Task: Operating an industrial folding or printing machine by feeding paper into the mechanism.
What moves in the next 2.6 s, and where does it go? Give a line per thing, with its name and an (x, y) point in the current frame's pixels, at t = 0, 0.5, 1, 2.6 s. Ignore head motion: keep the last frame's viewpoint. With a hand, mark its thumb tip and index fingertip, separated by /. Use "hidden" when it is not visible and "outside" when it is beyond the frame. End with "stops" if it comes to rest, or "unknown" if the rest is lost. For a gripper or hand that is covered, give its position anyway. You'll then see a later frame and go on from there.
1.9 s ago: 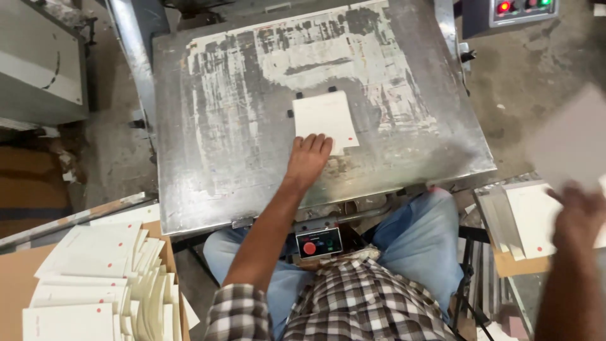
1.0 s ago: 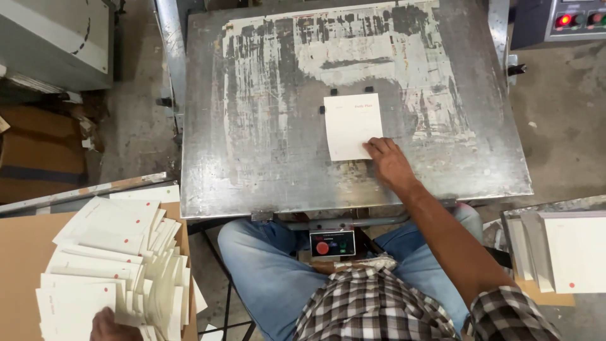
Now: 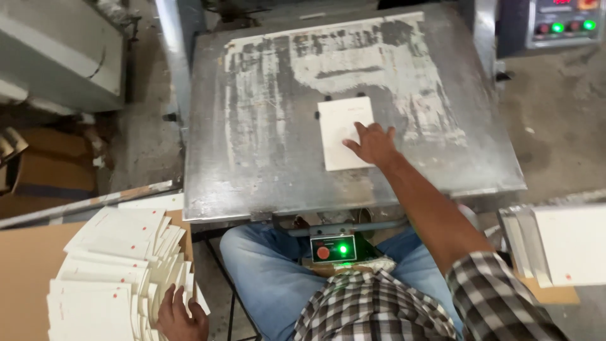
white printed paper sheet: (573, 244) (573, 244) (593, 232) outside
left hand: (190, 300)/(180, 288) (225, 247)/(219, 237) (255, 248)/(252, 237) (344, 165)/(348, 154)
right hand: (345, 140)/(358, 122) (455, 183)/(464, 171) (534, 255)/(567, 243) outside

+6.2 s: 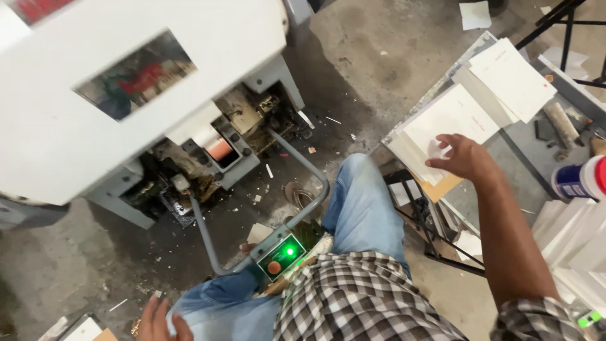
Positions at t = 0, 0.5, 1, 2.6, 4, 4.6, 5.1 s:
white printed paper sheet: hidden (195, 115) (219, 148) outside hidden hidden hidden
white printed paper sheet: (449, 125) (477, 112) (448, 77) (234, 156) hidden hidden (194, 122)
white printed paper sheet: hidden (439, 146) (439, 146) (439, 146) (453, 125) (456, 126) (465, 120)
left hand: (174, 314)/(164, 302) (229, 164)/(218, 150) (239, 176)/(238, 163) outside (191, 311)/(181, 304) (193, 294)/(186, 283) (233, 173)/(224, 162)
right hand: (428, 166)/(436, 141) (484, 145)/(481, 145) (475, 101)/(473, 102) (264, 181)/(250, 161) (427, 171)/(445, 147) (440, 171)/(446, 146) (461, 154)/(458, 148)

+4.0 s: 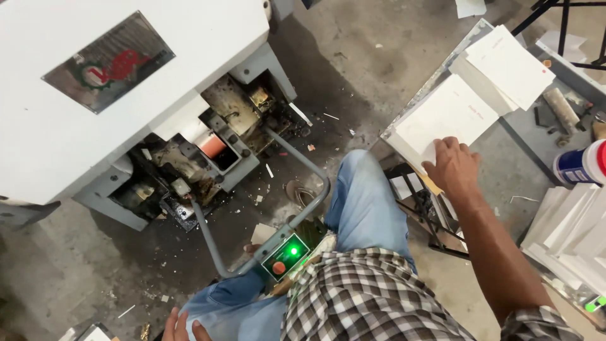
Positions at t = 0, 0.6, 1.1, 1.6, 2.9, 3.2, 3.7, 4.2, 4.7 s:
white printed paper sheet: hidden hidden (183, 131) (217, 159) outside stops
white printed paper sheet: (445, 119) (449, 120) (456, 114) (447, 76) (227, 173) (239, 203) (253, 195) (256, 193) (257, 190)
left hand: (192, 320)/(183, 314) (193, 304)/(185, 293) (226, 179)/(217, 169) (237, 187)/(236, 174) (194, 290)/(163, 285) (218, 226)/(215, 219) (232, 223)/(227, 214) (235, 225)/(228, 219) (240, 226)/(238, 221)
right hand: (422, 167)/(438, 141) (434, 165)/(440, 140) (455, 148)/(452, 142) (468, 103)/(464, 105) (270, 171)/(259, 168) (280, 184)/(271, 183) (282, 179)/(278, 171) (286, 173)/(279, 165) (288, 172)/(282, 167)

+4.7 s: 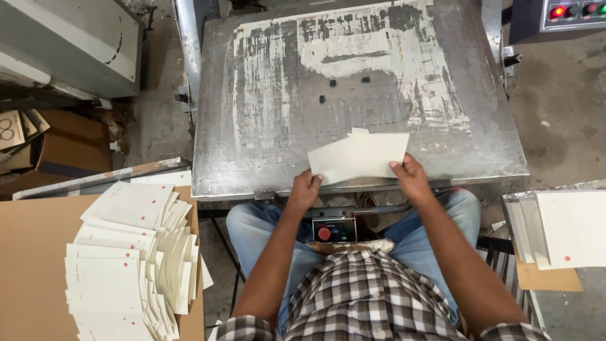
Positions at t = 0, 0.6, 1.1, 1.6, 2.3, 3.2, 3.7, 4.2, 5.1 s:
white printed paper sheet: (359, 157) (380, 138) (360, 131) (353, 116) (349, 119) (356, 18) hidden hidden (349, 104)
white printed paper sheet: (574, 229) (574, 229) (574, 229) (574, 229) (574, 229) (574, 229) outside outside outside
left hand: (321, 176)/(320, 171) (320, 177)/(315, 165) (340, 240)/(340, 231) (346, 250)/(347, 247) (347, 253)/(346, 247) (336, 233)/(336, 228) (336, 231)/(338, 218) (323, 228)/(325, 215) (353, 144)/(349, 120)
right hand: (393, 161)/(390, 154) (401, 164)/(394, 159) (381, 163)/(371, 144) (370, 152)/(365, 131) (364, 159)/(362, 135) (372, 122)/(379, 104) (534, 233)/(582, 221) (550, 243)/(562, 232) (596, 253)/(594, 247)

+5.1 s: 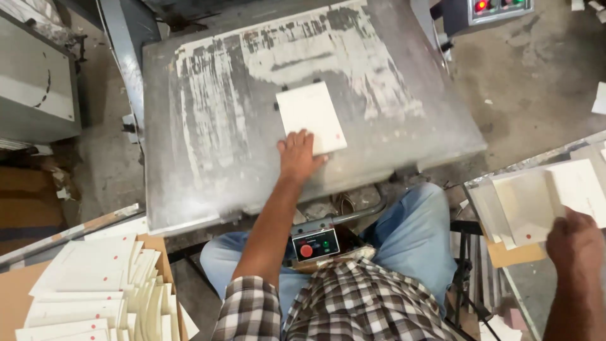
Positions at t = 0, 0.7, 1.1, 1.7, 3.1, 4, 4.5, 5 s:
white printed paper sheet: (311, 118) (209, 144) outside outside hidden hidden hidden outside
white printed paper sheet: (580, 192) (339, 139) (313, 128) (314, 133) hidden hidden (308, 102) (312, 131)
white printed paper sheet: (526, 207) (526, 207) (526, 207) (526, 207) (571, 193) (561, 199) (566, 200) (537, 140)
left hand: (322, 155)/(313, 132) (211, 183)/(220, 163) outside outside (265, 245)/(268, 235) (272, 241)/(278, 229) (321, 152)/(315, 132) (311, 161)/(316, 148)
right hand: (560, 220)/(557, 215) (357, 173)/(345, 157) (340, 158)/(325, 147) (331, 168)/(323, 147) (491, 204)/(515, 185) (518, 230)/(535, 212) (543, 226)/(539, 219) (535, 185)/(538, 176)

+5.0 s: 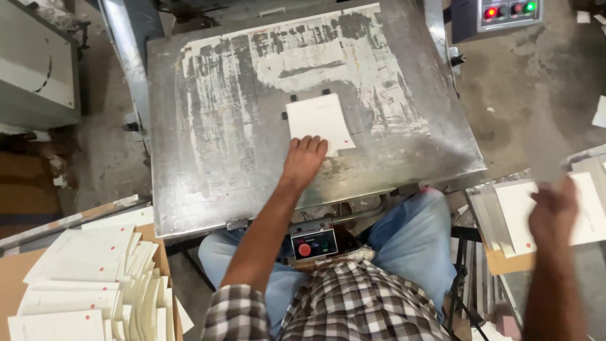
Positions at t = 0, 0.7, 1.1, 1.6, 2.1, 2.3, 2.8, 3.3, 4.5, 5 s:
white printed paper sheet: (319, 124) (34, 335) outside (57, 326) stops
white printed paper sheet: (546, 142) (320, 129) (317, 126) (317, 127) (314, 98) (315, 40) hidden hidden (315, 128) (279, 130)
white printed paper sheet: (523, 214) (523, 214) (523, 214) (523, 214) (523, 214) (523, 214) (558, 196) (562, 201) (580, 206) (493, 128)
left hand: (316, 155)/(322, 142) (88, 336)/outside outside (141, 328)/(121, 318) (191, 271)/(184, 256) (208, 254)/(203, 244) (237, 250)/(238, 236) (231, 254)/(231, 241) (325, 166)/(321, 147) (246, 155)/(261, 134)
right hand: (541, 187)/(544, 178) (346, 161)/(333, 144) (343, 155)/(329, 140) (324, 161)/(328, 135) (316, 116)/(324, 95) (367, 131)/(370, 115) (496, 223)/(535, 208) (518, 229)/(538, 209) (555, 232)/(550, 223) (487, 177)/(484, 170)

